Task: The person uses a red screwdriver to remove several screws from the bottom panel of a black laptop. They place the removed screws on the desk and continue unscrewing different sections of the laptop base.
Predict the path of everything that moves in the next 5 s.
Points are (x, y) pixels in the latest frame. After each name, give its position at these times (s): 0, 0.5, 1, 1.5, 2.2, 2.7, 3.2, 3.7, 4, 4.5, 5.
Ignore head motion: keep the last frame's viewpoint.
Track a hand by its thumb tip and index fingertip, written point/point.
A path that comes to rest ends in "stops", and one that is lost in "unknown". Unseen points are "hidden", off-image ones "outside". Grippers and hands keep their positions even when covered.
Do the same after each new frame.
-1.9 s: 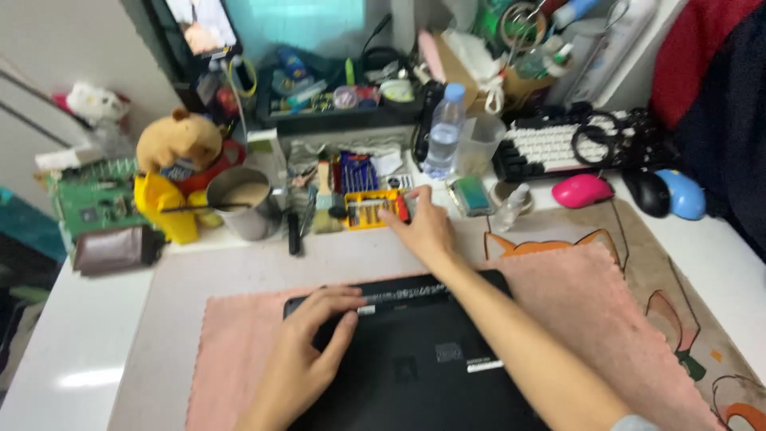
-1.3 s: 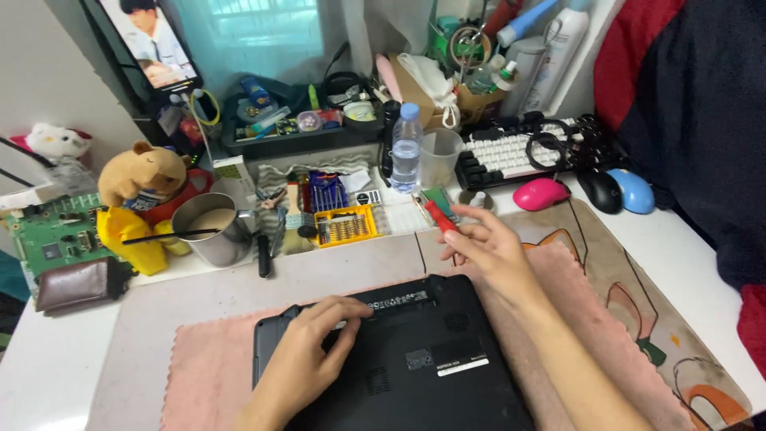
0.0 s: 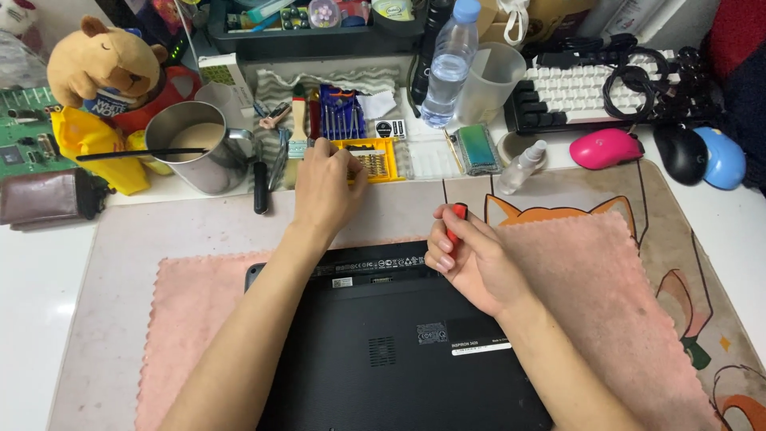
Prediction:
red screwdriver: (455, 223) (452, 225) (451, 225) (452, 225) (480, 219) (463, 214) (459, 222) (460, 223) (477, 222) (488, 211) (472, 190)
metal tweezers: (370, 152) (370, 152) (370, 152) (370, 152) (370, 152) (370, 152) (370, 152) (357, 150) (381, 169) (428, 204) (450, 203)
left hand: (358, 174)/(355, 173) (354, 172)/(354, 174) (359, 168)/(358, 171) (365, 173)/(361, 174) (371, 232)/(368, 232) (355, 215)/(352, 211) (335, 152)/(329, 144) (337, 154)/(330, 148) (355, 150)/(353, 144) (405, 179)/(399, 177) (393, 180)/(401, 169)
right hand: (446, 212)/(436, 214) (442, 217)/(432, 215) (442, 217)/(431, 215) (443, 217)/(431, 215) (503, 190)/(473, 190) (461, 211)/(475, 207) (455, 213)/(466, 192) (457, 212)/(467, 192) (480, 202)/(485, 179) (454, 202)/(463, 192) (457, 192)/(472, 201)

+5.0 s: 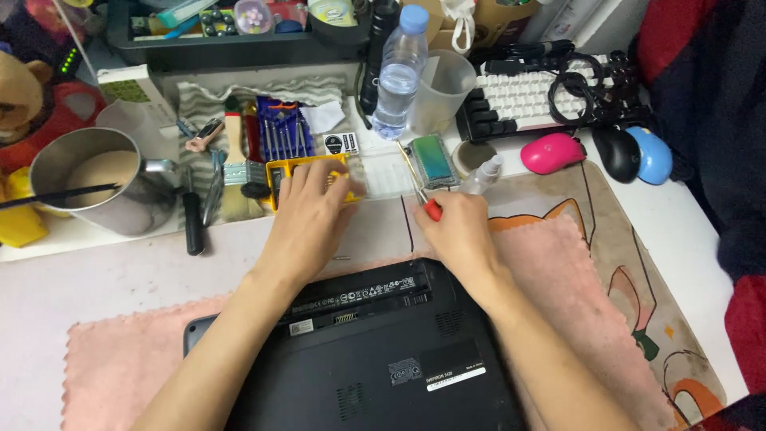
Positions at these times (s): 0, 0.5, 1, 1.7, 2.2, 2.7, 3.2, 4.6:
red screwdriver: (431, 207) (419, 157) (406, 148) (364, 189) (297, 151) (434, 173) (437, 263) (449, 227)
small black magnetizer ring: hidden hidden hidden hidden (320, 262) (373, 164) (406, 157) (406, 157)
left hand: (348, 205)/(355, 194) (358, 254)/(357, 248) (325, 263)/(330, 262) (323, 239)/(326, 228) (323, 275)/(321, 258) (374, 172)/(377, 157) (389, 150)/(393, 139) (406, 210)/(395, 213)
right hand: (415, 210)/(432, 218) (412, 159)/(414, 161) (404, 156)/(415, 170) (342, 200)/(351, 202) (294, 165)/(297, 161) (399, 177)/(416, 180) (404, 259)/(406, 251) (428, 227)/(436, 215)

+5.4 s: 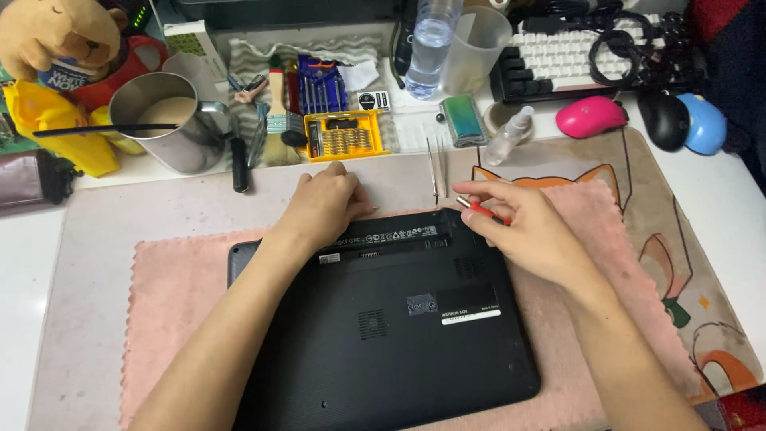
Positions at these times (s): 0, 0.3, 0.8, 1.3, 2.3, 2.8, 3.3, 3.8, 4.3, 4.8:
red screwdriver: (483, 212) (490, 250) (489, 273) (534, 240) (561, 205) (515, 191) (502, 187) (507, 192) (497, 198) (501, 205)
small metal screwdriver bit: (372, 210) (419, 252) (428, 272) (483, 228) (510, 202) hidden hidden hidden hidden hidden
left hand: (364, 207)/(357, 203) (411, 255)/(403, 252) (418, 277)/(410, 275) (479, 218)/(471, 216) (442, 110)/(438, 89) (473, 202)/(469, 199) (469, 195)/(460, 193) (469, 196)/(460, 202) (473, 202)/(457, 203) (473, 209)/(460, 209)
right hand: (467, 221)/(454, 186) (459, 261)/(451, 237) (455, 288)/(441, 268) (499, 238)/(492, 229) (536, 217)/(542, 185) (498, 206)/(505, 199) (487, 199)/(497, 204) (493, 196)/(510, 200) (484, 209)/(491, 209) (497, 218)/(496, 215)

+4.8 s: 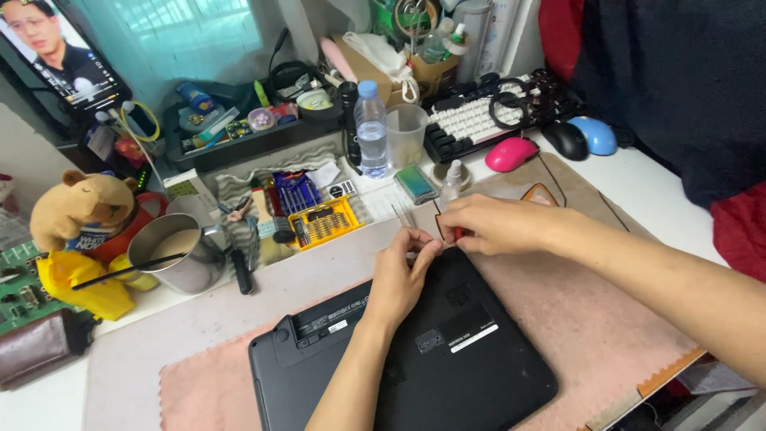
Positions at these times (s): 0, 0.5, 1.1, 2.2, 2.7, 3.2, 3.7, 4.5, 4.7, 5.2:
red screwdriver: (460, 232) (455, 232) (458, 236) (454, 232) (455, 231) (450, 229) (449, 227) (460, 224) (465, 216) (463, 223)
small black magnetizer ring: hidden hidden hidden hidden hidden (428, 242) (437, 242) (453, 244) (455, 240) (459, 246)
left hand: (439, 242)/(431, 246) (441, 242)/(434, 249) (442, 243)/(435, 250) (437, 238)/(431, 249) (434, 237)/(428, 245) (435, 246)/(426, 241) (439, 248)/(434, 229) (455, 256)/(439, 221) (457, 263)/(434, 221) (459, 273)/(431, 223)
right hand: (460, 243)/(459, 241) (446, 235)/(458, 235) (461, 246)/(451, 247) (445, 241)/(451, 237) (452, 241)/(445, 237) (443, 230)/(454, 230) (447, 236)/(455, 235) (451, 236)/(454, 235) (455, 228)/(457, 227) (457, 235)/(458, 234)

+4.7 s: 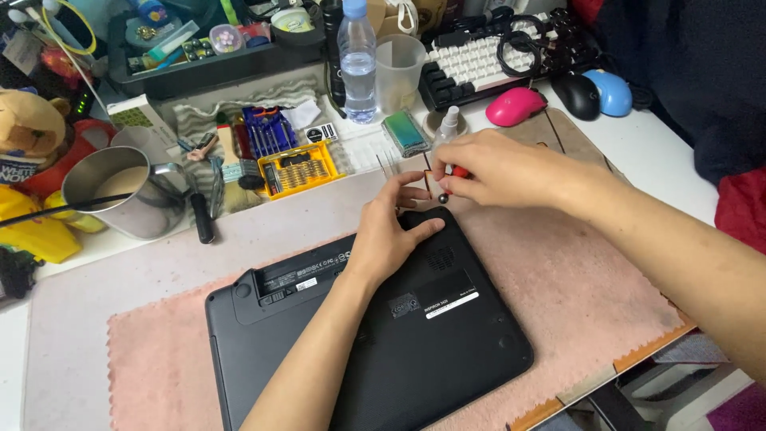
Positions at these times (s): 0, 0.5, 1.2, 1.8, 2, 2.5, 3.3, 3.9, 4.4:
red screwdriver: (457, 172) (455, 181) (450, 183) (447, 187) (448, 187) (447, 189) (456, 187) (442, 192) (443, 186)
left hand: (443, 225)/(422, 176) (444, 236)/(418, 179) (429, 226)/(412, 183) (442, 215)/(434, 207) (442, 215)/(434, 208) (442, 213)/(435, 202) (446, 223)/(439, 207) (447, 224)/(442, 204) (445, 206)/(441, 198)
right hand: (444, 186)/(447, 185) (446, 194)/(448, 192) (439, 195)/(457, 198) (440, 195)/(446, 200) (440, 194)/(445, 201) (443, 196)/(446, 197) (448, 190)/(466, 197) (448, 203)/(459, 204) (447, 198)/(460, 201)

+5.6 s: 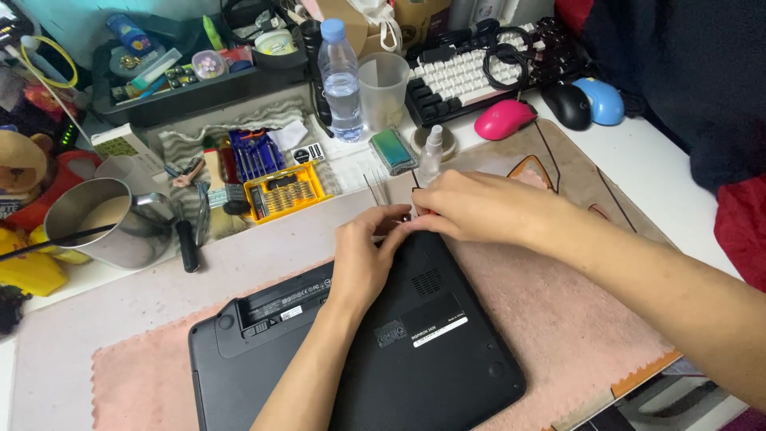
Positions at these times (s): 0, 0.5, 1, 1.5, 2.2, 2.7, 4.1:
red screwdriver: (421, 208) (430, 217) (429, 222) (433, 220) (428, 215) (430, 215) (419, 206)
small black magnetizer ring: (407, 218) (420, 227) stops
left hand: (414, 225)/(408, 209) (432, 233)/(423, 213) (435, 234)/(430, 224) (435, 237)/(426, 226) (430, 235)/(422, 213) (430, 237)/(416, 205) (430, 238)/(419, 206)
right hand: (416, 225)/(438, 225) (428, 228)/(410, 207) (433, 232)/(416, 223) (433, 234)/(427, 223) (427, 227)/(427, 220) (424, 240)/(425, 215) (424, 219)/(426, 208)

